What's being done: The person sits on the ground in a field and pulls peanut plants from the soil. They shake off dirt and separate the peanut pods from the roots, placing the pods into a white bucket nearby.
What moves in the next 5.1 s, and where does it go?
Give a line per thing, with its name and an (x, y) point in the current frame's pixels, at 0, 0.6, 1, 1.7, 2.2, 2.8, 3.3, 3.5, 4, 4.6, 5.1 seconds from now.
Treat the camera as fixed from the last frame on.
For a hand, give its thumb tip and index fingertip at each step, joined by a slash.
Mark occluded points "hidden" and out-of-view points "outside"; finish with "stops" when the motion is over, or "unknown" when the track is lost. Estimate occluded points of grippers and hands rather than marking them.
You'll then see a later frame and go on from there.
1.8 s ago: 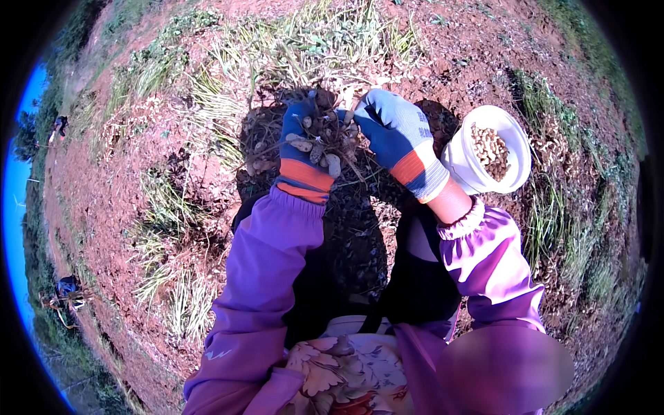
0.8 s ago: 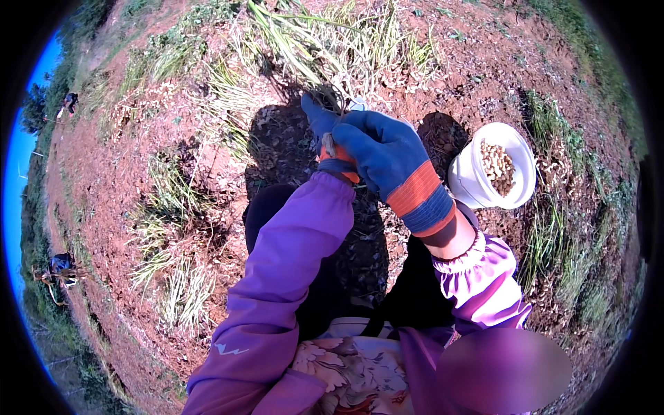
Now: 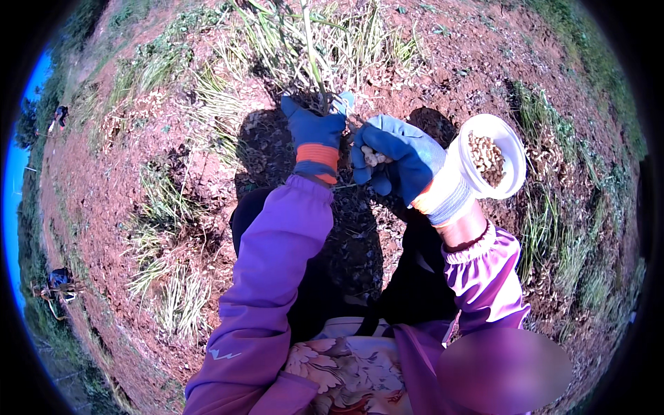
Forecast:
uprooted peanut plant: (309, 75) (322, 80) (337, 82) (353, 86) (374, 91) (377, 89) (370, 85) (366, 85) (323, 79) (315, 83) (312, 81)
handful of peanut pods: (373, 157) (389, 163) (406, 155) hidden hidden hidden hidden hidden hidden hidden hidden
left hand: (341, 112)/(289, 96) (344, 115)/(293, 97) (348, 113)/(319, 100) (351, 122)/(344, 107) (377, 117)/(374, 120) (365, 112)/(379, 114) (362, 112)/(374, 108) (357, 111)/(370, 108) (336, 102)/(346, 107) (339, 97)/(343, 100) (346, 95)/(359, 99)
right hand: (372, 128)/(362, 147) (385, 138)/(386, 152) (399, 128)/(399, 141) (397, 132)/(390, 137) (380, 124)/(383, 128) (386, 144)/(386, 137) (385, 144)/(387, 135) (380, 141)/(383, 131) (362, 150)/(359, 133) (466, 109)/(469, 96) (355, 119)/(366, 106)

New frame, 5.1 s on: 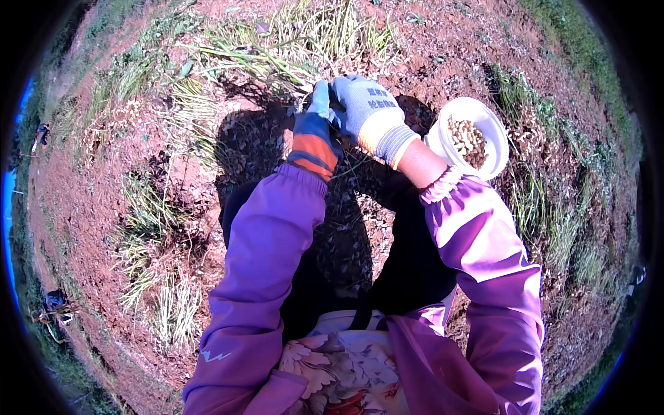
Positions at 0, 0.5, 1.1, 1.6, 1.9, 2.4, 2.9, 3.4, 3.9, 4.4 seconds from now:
uprooted peanut plant: (285, 75) (290, 70) (286, 74) (286, 76) (282, 79) (257, 89) (255, 93) (256, 93) (265, 87) (275, 82)
left hand: (321, 87)/(334, 89) (320, 85)/(323, 87) (319, 89)/(313, 101) (314, 91)/(319, 99) (313, 93)/(321, 103) (287, 90)/(290, 104) (289, 91)/(298, 104) (295, 91)/(305, 103) (297, 92)/(307, 95) (312, 87)/(316, 106)
right hand: (330, 109)/(341, 95) (339, 108)/(342, 94) (335, 109)/(337, 98) (332, 109)/(332, 97) (336, 117)/(330, 102) (348, 106)/(348, 106) (332, 135)/(330, 109) (331, 140)/(332, 118) (331, 139)/(334, 121) (348, 147)/(351, 126)

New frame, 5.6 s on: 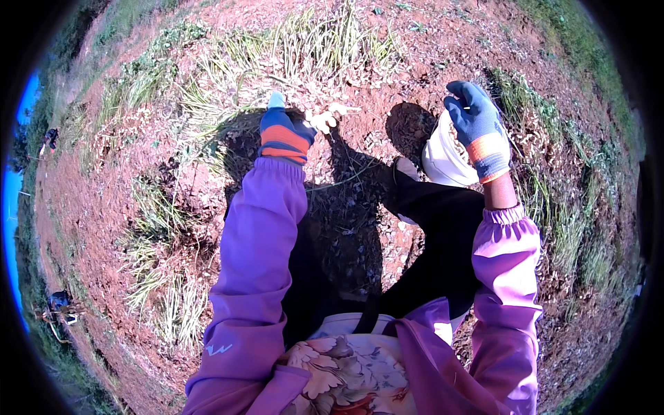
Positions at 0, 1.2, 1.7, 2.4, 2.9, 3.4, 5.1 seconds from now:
uprooted peanut plant: (254, 109) (248, 119) (257, 120) (258, 120) (258, 117) (250, 118) (275, 91)
right hand: (447, 104)/(455, 86) (342, 123)/(339, 127) (314, 120)/(333, 119) (315, 121)/(329, 122) (316, 114)/(326, 119) (313, 121)/(317, 124) (328, 123)/(335, 108)

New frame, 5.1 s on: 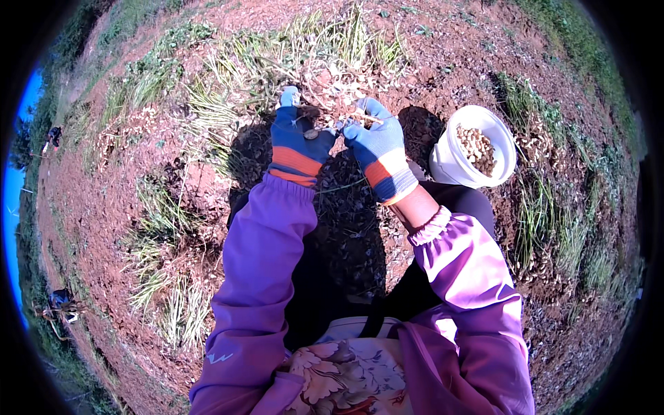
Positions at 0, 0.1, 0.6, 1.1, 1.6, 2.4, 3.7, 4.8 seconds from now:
uprooted peanut plant: (290, 91) (293, 91) (308, 87) (324, 88) (324, 92) (359, 91) (365, 83) (360, 83)
left hand: (294, 93)/(304, 108) (300, 97)/(306, 109) (285, 96)/(302, 106) (293, 108)/(328, 103) (292, 111)/(309, 112) (306, 103)/(337, 107) (321, 91)/(367, 94) (325, 101)/(350, 98)
right hand: (343, 125)/(350, 110) (344, 125)/(355, 109) (340, 124)/(345, 115) (353, 128)/(350, 130) (362, 134)/(350, 135) (374, 147)/(378, 145) (484, 115)/(487, 111) (388, 101)/(387, 89)

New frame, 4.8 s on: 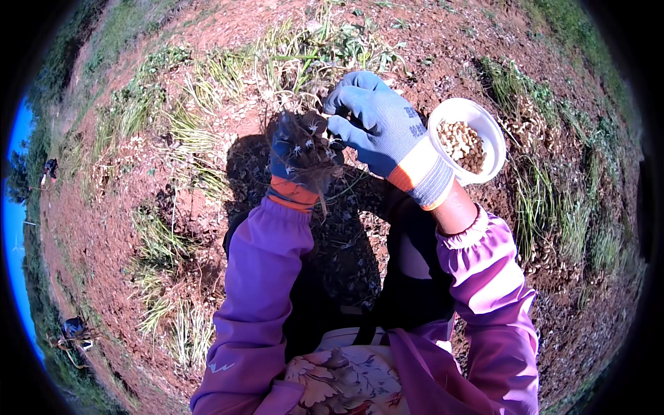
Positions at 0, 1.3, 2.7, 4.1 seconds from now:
uprooted peanut plant: (311, 104) (319, 101) (286, 115) (294, 110)
left hand: (283, 127)/(308, 119) (286, 123)/(323, 118) (268, 132)/(285, 127) (274, 125)/(292, 123)
right hand: (338, 121)/(337, 108) (359, 111)/(364, 105) (329, 132)/(326, 127) (351, 127)/(357, 128)

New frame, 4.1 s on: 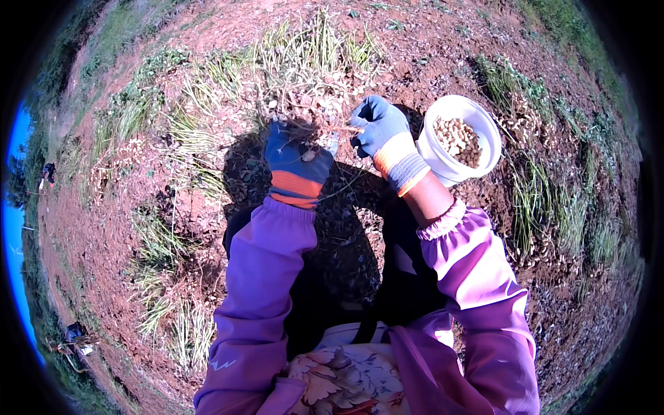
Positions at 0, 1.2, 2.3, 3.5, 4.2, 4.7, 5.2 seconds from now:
uprooted peanut plant: (296, 106) (253, 122) (242, 109) (139, 301) (150, 293) stops
uprooted peanut plant: (193, 150) (193, 150) (193, 150) (193, 150) (199, 181) (205, 181) (219, 171)
left hand: (276, 120)/(293, 118) (271, 117)/(311, 113) (267, 124)/(271, 130) (130, 274)/(136, 287) (234, 192)/(217, 203) (241, 195)/(221, 205) (264, 185)/(250, 183)
right hand: (351, 122)/(357, 123) (310, 141)/(318, 144) (413, 111)/(414, 110) (415, 165)/(409, 157) (439, 172)/(435, 168) (449, 172)/(444, 169) (449, 169)/(442, 166)

